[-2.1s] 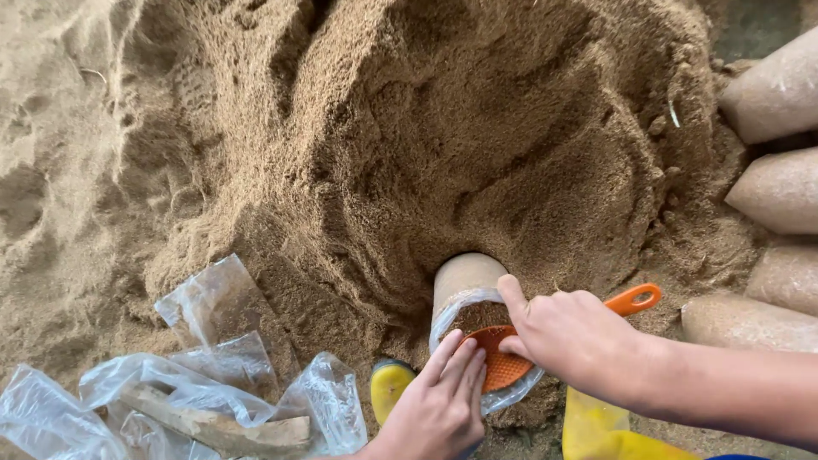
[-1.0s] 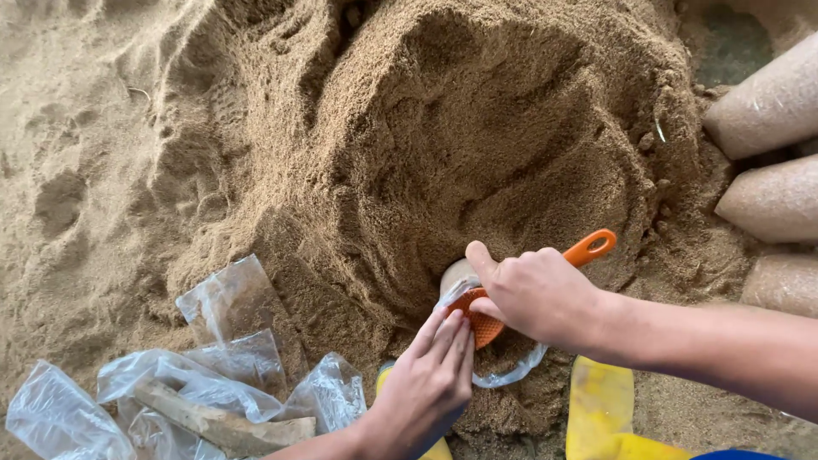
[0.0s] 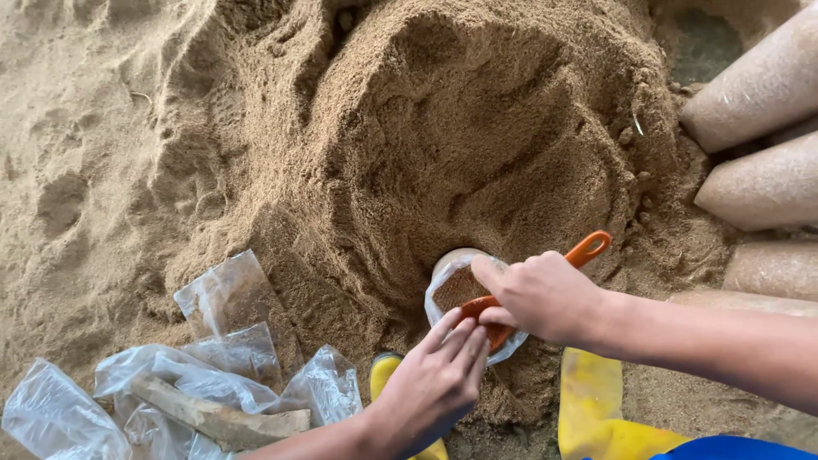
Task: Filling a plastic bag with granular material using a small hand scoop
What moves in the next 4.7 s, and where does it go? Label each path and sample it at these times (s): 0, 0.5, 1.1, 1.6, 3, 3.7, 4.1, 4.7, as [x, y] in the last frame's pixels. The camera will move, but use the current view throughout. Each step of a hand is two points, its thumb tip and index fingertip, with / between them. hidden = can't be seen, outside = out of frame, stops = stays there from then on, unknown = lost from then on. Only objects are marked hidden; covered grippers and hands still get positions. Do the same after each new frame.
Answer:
orange plastic scoop: [527, 291] [526, 285] [540, 284] [540, 275] [531, 266] [523, 264] [522, 259] [538, 267]
left hand: [469, 366]/[486, 332] [470, 363]/[483, 320] [486, 361]/[504, 326] [484, 353]/[500, 317] [485, 379]/[481, 292] [480, 378]/[463, 281] [471, 353]/[467, 281] [466, 341]/[482, 307]
right hand: [479, 320]/[487, 272] [479, 311]/[483, 274] [505, 313]/[510, 269] [497, 302]/[510, 267] [477, 283]/[501, 250] [466, 280]/[488, 245] [468, 274]/[490, 237] [489, 286]/[509, 249]

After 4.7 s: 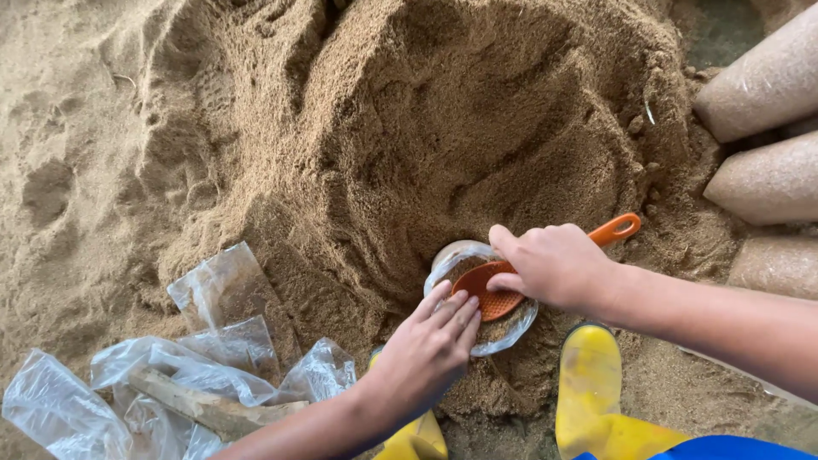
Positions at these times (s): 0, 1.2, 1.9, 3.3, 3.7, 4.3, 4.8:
orange plastic scoop: [539, 267] [534, 278] [605, 162] [549, 252] [537, 205] [549, 174] [541, 227]
open clear plastic bag of sawdust: [479, 298] [480, 305] [485, 303] [488, 313] [483, 307] stops
left hand: [465, 344]/[481, 309] [462, 345]/[479, 312] [478, 352]/[490, 335] [493, 391]/[478, 360] [490, 371]/[491, 335] [497, 378]/[493, 331] [494, 377]/[497, 334]
right hand: [489, 286]/[510, 247] [485, 301]/[499, 257] [595, 173]/[583, 161] [525, 260]/[500, 247] [536, 212]/[494, 203] [545, 180]/[523, 175] [533, 227]/[511, 221]

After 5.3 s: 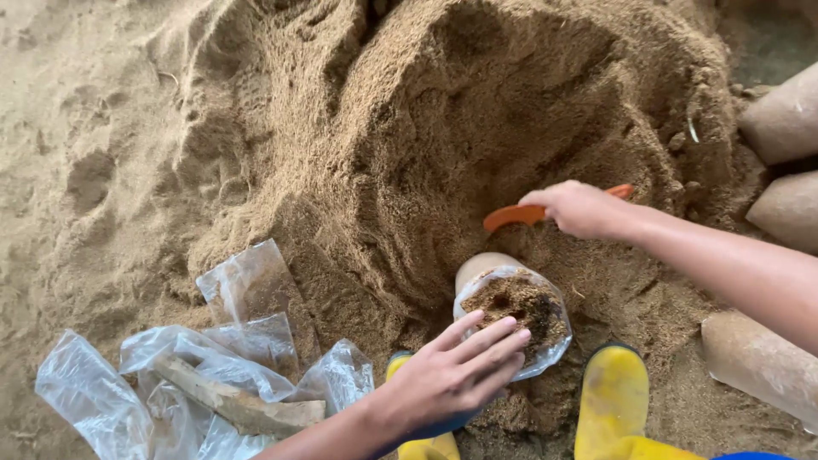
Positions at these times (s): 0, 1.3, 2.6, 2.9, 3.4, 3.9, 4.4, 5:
orange plastic scoop: [552, 210] [568, 269] [558, 281] [578, 271] [547, 285] [569, 277] [560, 299] [592, 273]
left hand: [503, 373]/[522, 357] [510, 398]/[513, 352] [475, 376]/[479, 371] [468, 378]/[479, 368] [474, 376]/[484, 370] [476, 373]/[486, 353] [477, 350]/[475, 321] [451, 329]/[458, 325]
right hand: [558, 207]/[520, 203] [562, 280]/[505, 259] [504, 294]/[541, 288] [520, 285]/[554, 270] [492, 300]/[521, 290] [510, 294]/[544, 283] [504, 315]/[539, 309] [540, 297]/[558, 273]

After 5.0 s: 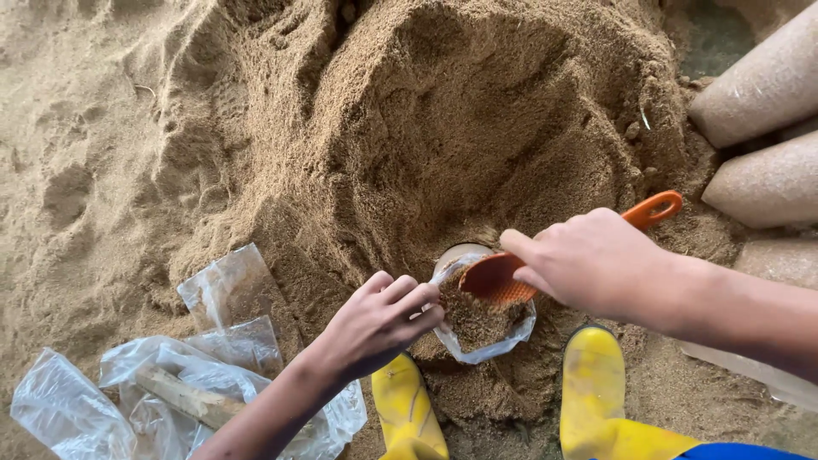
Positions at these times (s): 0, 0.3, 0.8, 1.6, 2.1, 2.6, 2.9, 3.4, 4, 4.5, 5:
orange plastic scoop: [560, 253] [535, 281] [532, 282] [543, 260] [586, 279] [569, 278] [553, 292] [557, 308] [561, 309] [563, 302] [542, 294]
open clear plastic bag of sawdust: [483, 304] [479, 298] [475, 297] [474, 294] [476, 299] [481, 293] [479, 288] [478, 303] [477, 293] [477, 297] [473, 291]
left hand: [430, 314]/[436, 310] [433, 313]/[438, 311] [436, 322]/[445, 319] [474, 370]/[464, 343] [461, 256]/[466, 237] [470, 244]/[479, 237] [468, 250]/[477, 238] [485, 253]/[486, 259] [489, 249]/[494, 242] [460, 271]/[423, 281] [442, 270]/[423, 298]
right hand: [513, 280]/[529, 256] [495, 312]/[517, 291] [490, 307]/[516, 289] [503, 287]/[529, 274] [547, 322]/[503, 260] [565, 289]/[484, 264] [545, 298]/[479, 265] [548, 304]/[485, 286] [557, 317]/[494, 275] [557, 307]/[491, 277] [526, 301]/[469, 265]

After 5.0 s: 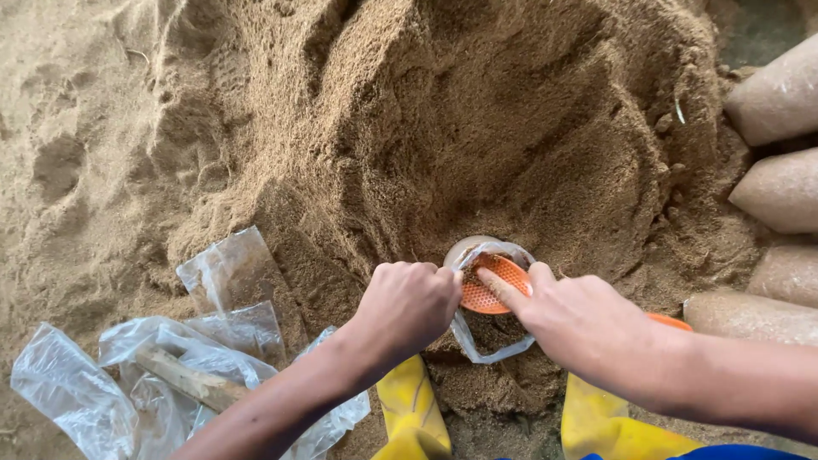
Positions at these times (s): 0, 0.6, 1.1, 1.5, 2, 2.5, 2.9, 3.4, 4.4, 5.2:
orange plastic scoop: [562, 304] [570, 299] [561, 304] [567, 296] [575, 294] [600, 294] [589, 298] [564, 288] [566, 294] [584, 265]
left hand: [458, 275]/[436, 302] [458, 269]/[428, 304] [463, 272]/[436, 301] [452, 281]/[431, 295] [464, 269]/[428, 301] [453, 284]/[415, 318] [468, 290]/[419, 325] [458, 286]/[422, 322] [477, 303]/[424, 337] [456, 300]/[422, 329]
right hand: [545, 310]/[486, 268] [553, 310]/[491, 272] [542, 321]/[482, 291] [532, 312]/[507, 292] [564, 306]/[498, 295] [580, 318]/[508, 293] [569, 318]/[510, 297] [553, 301]/[497, 276] [568, 307]/[499, 298] [580, 285]/[512, 270]

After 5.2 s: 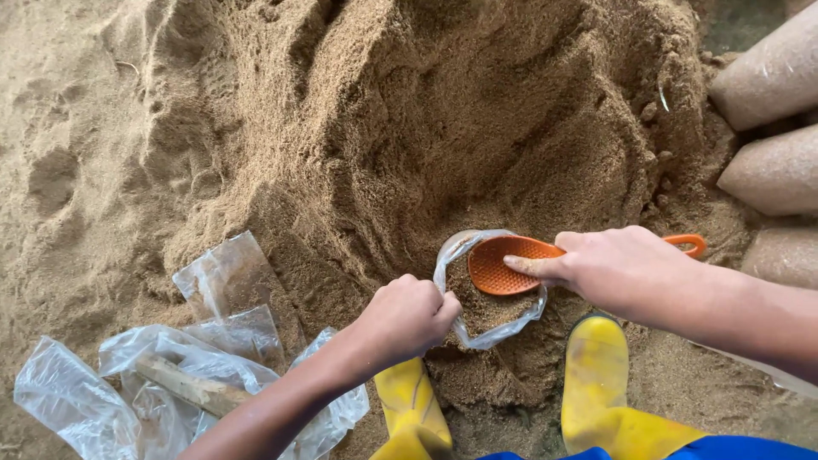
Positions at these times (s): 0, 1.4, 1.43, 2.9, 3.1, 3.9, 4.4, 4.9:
orange plastic scoop: [575, 257] [563, 277] [559, 279] [545, 272] [562, 261] [555, 269] [549, 277] [549, 290]
left hand: [450, 297]/[418, 327] [461, 306]/[422, 339] [460, 307]/[422, 337] [467, 310]/[434, 332] [465, 314]/[432, 335] [455, 303]/[428, 336] [453, 295]/[426, 328] [454, 301]/[428, 336]
right hand: [571, 277]/[505, 265] [547, 303]/[496, 290] [541, 305]/[492, 291] [516, 293]/[495, 279] [517, 283]/[507, 273] [524, 292]/[503, 275] [536, 296]/[505, 286] [528, 311]/[501, 296]

